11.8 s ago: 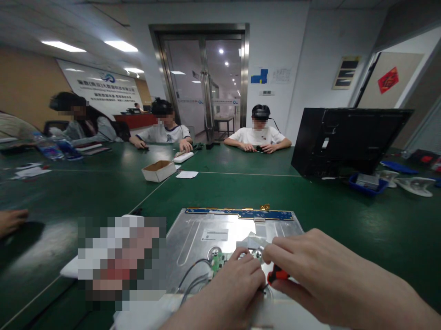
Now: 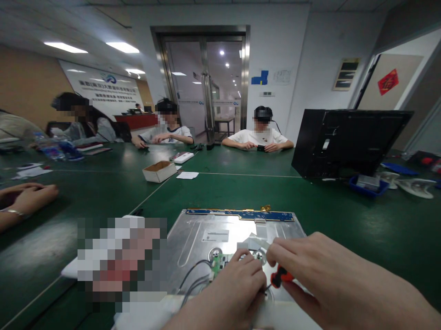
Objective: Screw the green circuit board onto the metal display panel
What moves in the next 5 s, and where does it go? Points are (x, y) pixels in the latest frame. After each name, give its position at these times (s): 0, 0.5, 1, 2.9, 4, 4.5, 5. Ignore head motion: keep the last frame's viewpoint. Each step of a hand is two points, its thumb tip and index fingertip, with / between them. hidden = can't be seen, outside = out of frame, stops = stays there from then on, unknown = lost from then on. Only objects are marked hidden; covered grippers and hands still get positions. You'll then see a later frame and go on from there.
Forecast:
right hand: (291, 280)/(279, 280) (291, 285)/(281, 287) (285, 284)/(281, 281) (284, 283)/(280, 280) (276, 279)/(275, 276) (277, 278)/(278, 273) (274, 284)/(274, 272)

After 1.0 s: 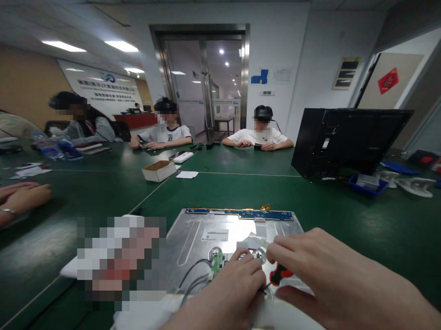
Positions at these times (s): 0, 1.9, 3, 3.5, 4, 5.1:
right hand: (284, 283)/(281, 280) (283, 282)/(280, 279) (276, 278)/(275, 275) (276, 277)/(278, 272) (274, 282)/(273, 271) (284, 280)/(276, 277)

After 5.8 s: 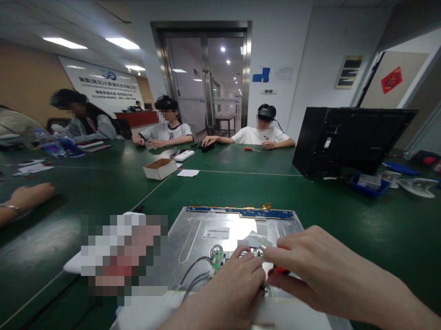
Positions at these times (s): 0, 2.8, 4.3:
right hand: (277, 278)/(274, 276) (278, 276)/(278, 273) (273, 261)/(276, 246)

